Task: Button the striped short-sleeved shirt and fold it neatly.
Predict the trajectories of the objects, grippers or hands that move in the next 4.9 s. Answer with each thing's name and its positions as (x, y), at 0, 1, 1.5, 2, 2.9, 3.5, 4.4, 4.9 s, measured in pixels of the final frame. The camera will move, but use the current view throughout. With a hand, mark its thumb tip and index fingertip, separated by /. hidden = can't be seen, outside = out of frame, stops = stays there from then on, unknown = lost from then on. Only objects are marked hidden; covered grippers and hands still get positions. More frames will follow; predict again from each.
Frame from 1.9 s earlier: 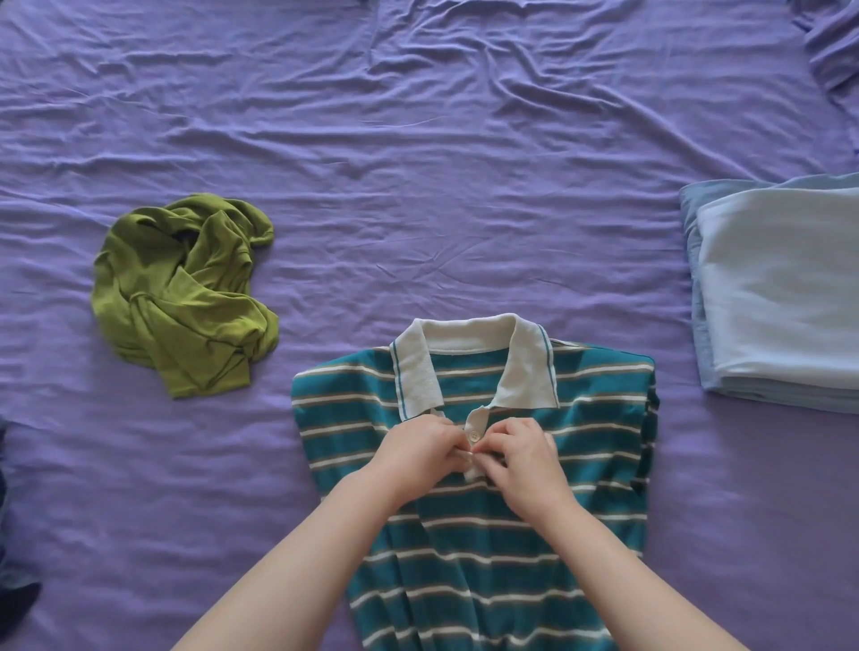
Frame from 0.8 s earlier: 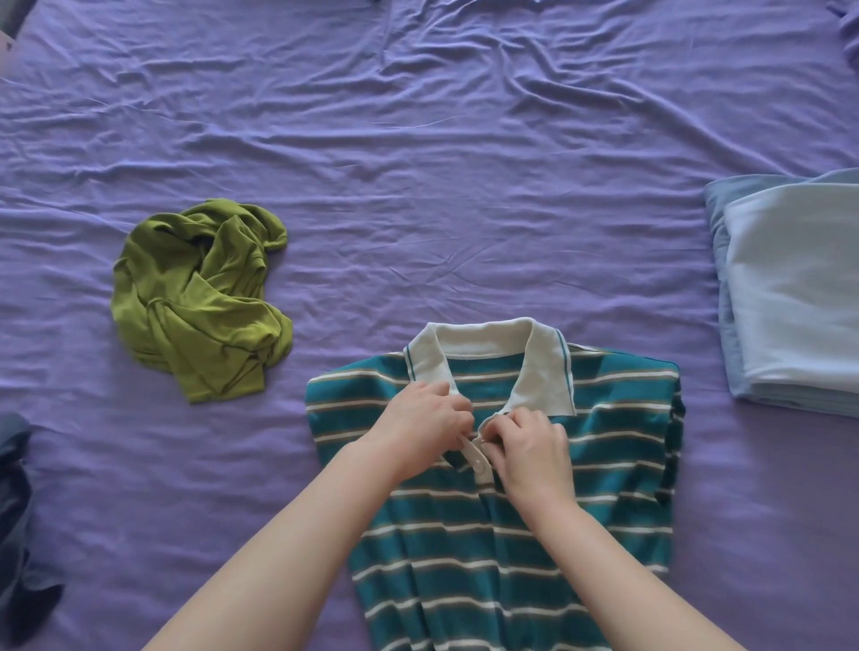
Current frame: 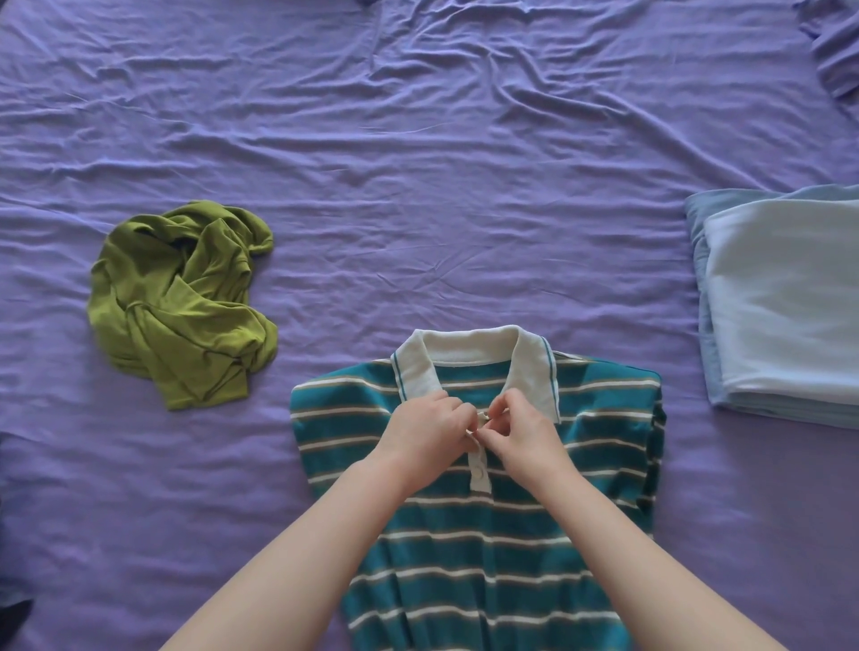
left hand: (476, 429)/(470, 416) (472, 432)/(468, 434) (479, 425)/(471, 420) (477, 438)/(473, 432) (475, 426)/(458, 370) (468, 415)/(428, 354) outside/(439, 635) outside
right hand: (474, 421)/(486, 413) (481, 433)/(485, 421) (479, 431)/(486, 421) (478, 434)/(489, 425) (621, 400)/(589, 364) (527, 442)/(531, 393) outside outside

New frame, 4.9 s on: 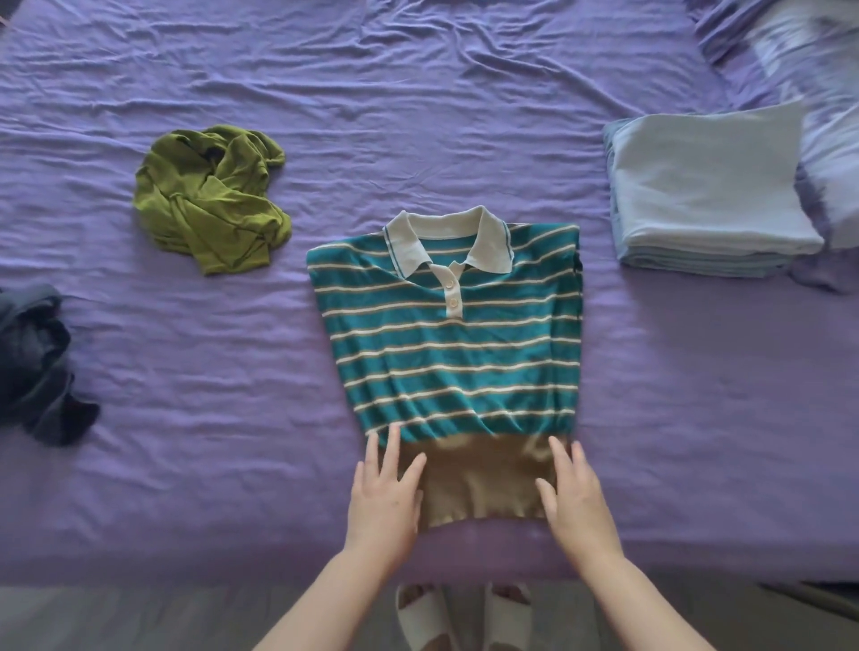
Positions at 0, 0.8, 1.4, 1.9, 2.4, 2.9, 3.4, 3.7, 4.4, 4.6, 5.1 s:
teal striped polo shirt: (454, 356) (459, 362) (463, 366) (464, 361) (454, 331) (444, 281) (450, 274) (455, 277) (455, 277) (451, 283) (433, 274)
left hand: (417, 484)/(423, 445) (393, 487)/(393, 477) (412, 500)/(419, 459) (392, 506)/(413, 492) (417, 370)/(399, 369) (379, 234)/(378, 241) (408, 250)/(401, 234) (449, 288)/(434, 264) (607, 350)/(578, 323) (601, 352)/(579, 325) (518, 303)/(518, 267)
right hand: (540, 477)/(554, 436) (555, 485)/(555, 474) (558, 499)/(542, 472) (539, 494)/(522, 489) (503, 368)/(514, 355) (520, 238)/(517, 239) (483, 236)/(487, 211) (472, 276)/(469, 258) (544, 248)/(529, 231) (551, 255)/(534, 236) (506, 220)/(490, 217)

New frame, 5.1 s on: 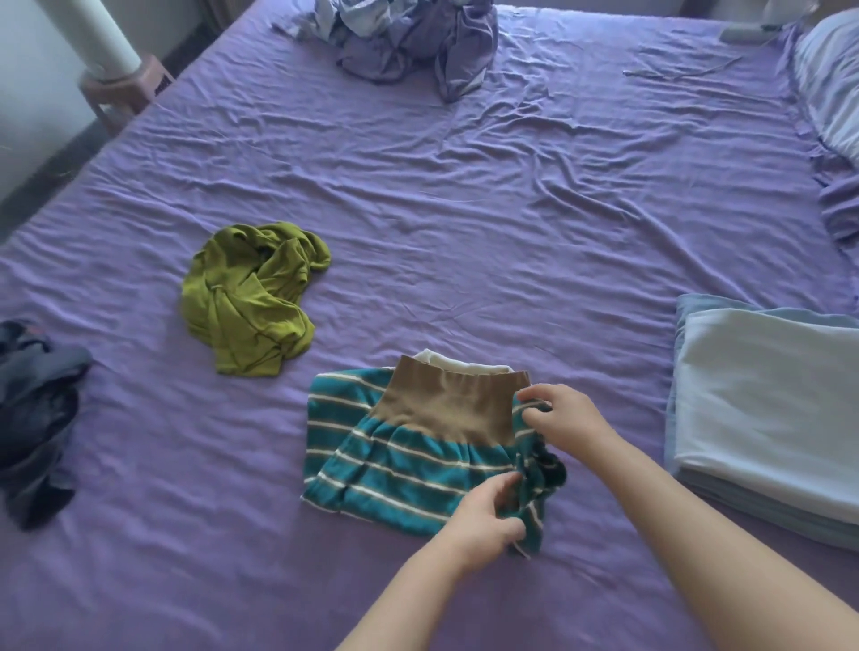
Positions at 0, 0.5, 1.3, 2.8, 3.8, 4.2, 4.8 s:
teal striped polo shirt: (429, 450) (381, 452) (383, 439) (391, 439) outside (807, 422) (767, 384)
left hand: (515, 526)/(529, 472) (317, 481)/(320, 467) (385, 430)/(321, 398) (361, 382)/(359, 394) (809, 323)/(779, 320) (739, 371)/(716, 372) (629, 442)/(611, 433)
right hand: (529, 409)/(512, 395) (353, 371)/(368, 358) (415, 440)/(468, 411) (419, 428)/(434, 419) outside outside (699, 455)/(693, 432)

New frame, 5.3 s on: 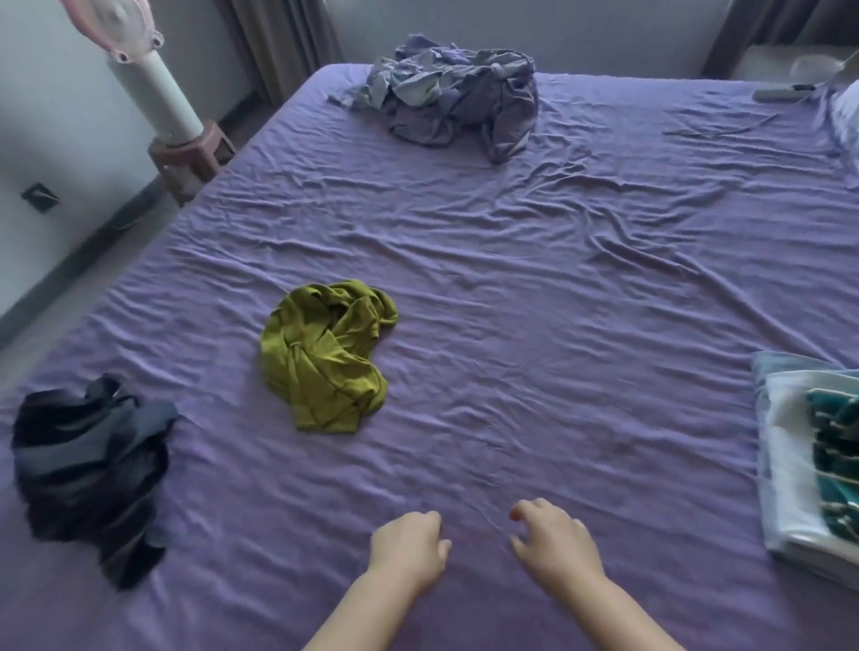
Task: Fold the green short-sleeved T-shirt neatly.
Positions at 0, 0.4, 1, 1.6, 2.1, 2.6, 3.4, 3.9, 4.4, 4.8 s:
olive green T-shirt: (326, 353) (326, 353) (322, 354) (303, 273) hidden hidden hidden hidden hidden hidden
left hand: (448, 532)/(434, 522) (318, 441)/(313, 436) (309, 387)/(303, 381) (170, 104)/(163, 146) unknown
right hand: (510, 524)/(507, 505) (369, 436)/(377, 427) (358, 384)/(365, 380) (345, 42)/(338, 63) unknown

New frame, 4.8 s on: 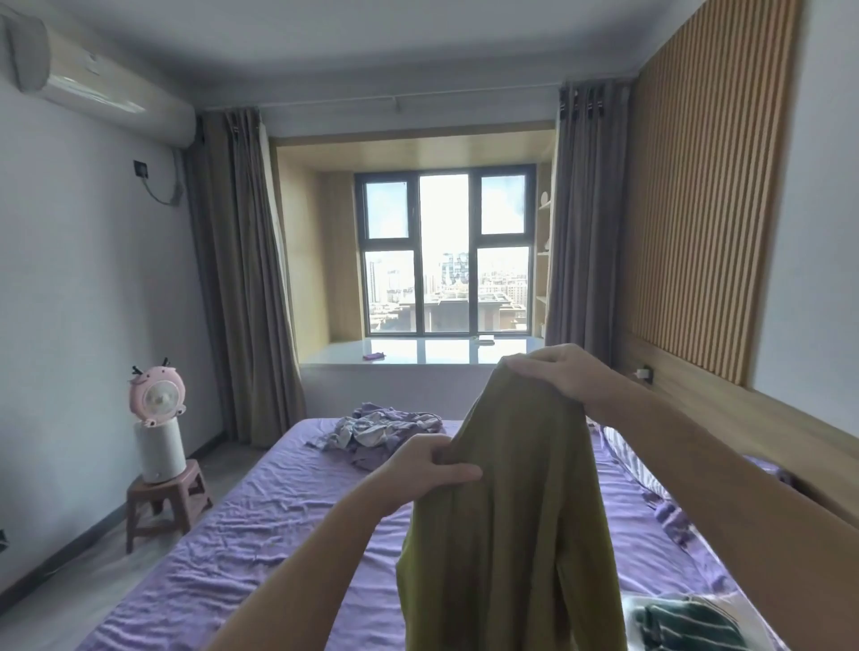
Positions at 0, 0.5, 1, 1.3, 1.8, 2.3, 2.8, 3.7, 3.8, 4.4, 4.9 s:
olive green T-shirt: (513, 537) (535, 578) (575, 560) (551, 597) outside outside outside outside outside outside outside
left hand: (481, 466)/(479, 461) (418, 486)/(415, 485) (436, 406)/(428, 435) (400, 434)/(406, 431) (338, 494)/(343, 488) (320, 546)/(324, 539) outside (396, 597)/(392, 598) (400, 614)/(395, 617) outside outside/(506, 637)
right hand: (506, 360)/(501, 373) (593, 429)/(580, 425) (596, 404)/(605, 422) (590, 432)/(595, 432) (580, 477)/(594, 479) (541, 563)/(561, 576) outside (483, 609)/(487, 616) (482, 617)/(488, 625) outside outside

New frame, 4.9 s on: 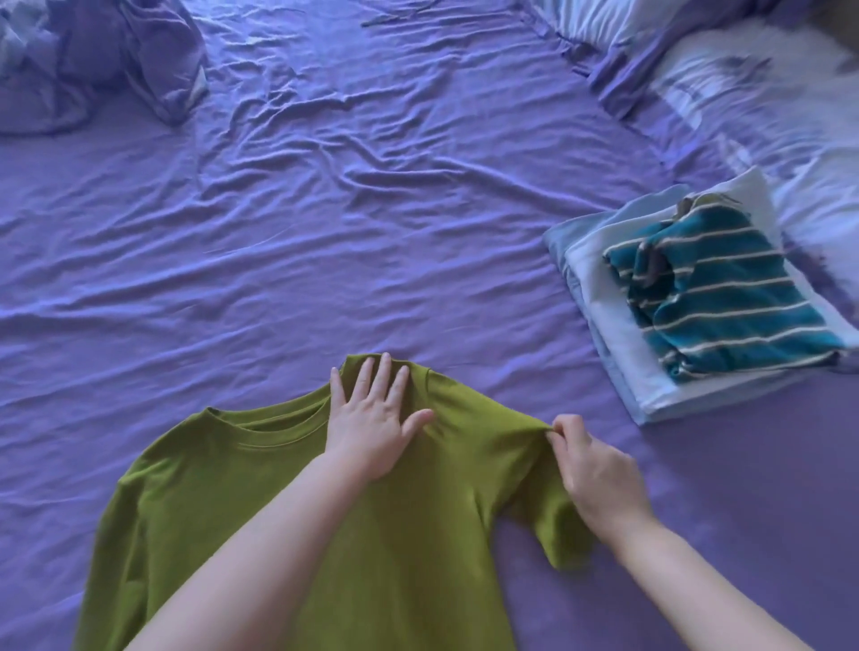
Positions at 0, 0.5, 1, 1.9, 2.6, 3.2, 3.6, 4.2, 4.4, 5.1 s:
olive green T-shirt: (336, 557) (335, 547) (344, 549) (315, 607) (271, 620) (249, 602) (239, 592) (201, 606) (223, 596) (213, 611)
left hand: (428, 406)/(403, 359) (456, 392)/(459, 375) (462, 377)/(454, 372) (257, 612)/(243, 570) (29, 648)/(30, 648) outside outside outside outside outside
right hand: (548, 441)/(562, 440) (571, 464)/(592, 429) (600, 454)/(605, 406) (347, 597)/(330, 552) (121, 515)/(99, 512) (104, 491)/(111, 482) (109, 473)/(98, 462) (82, 448)/(87, 453) (105, 460)/(96, 458) (3, 561)/(19, 547)

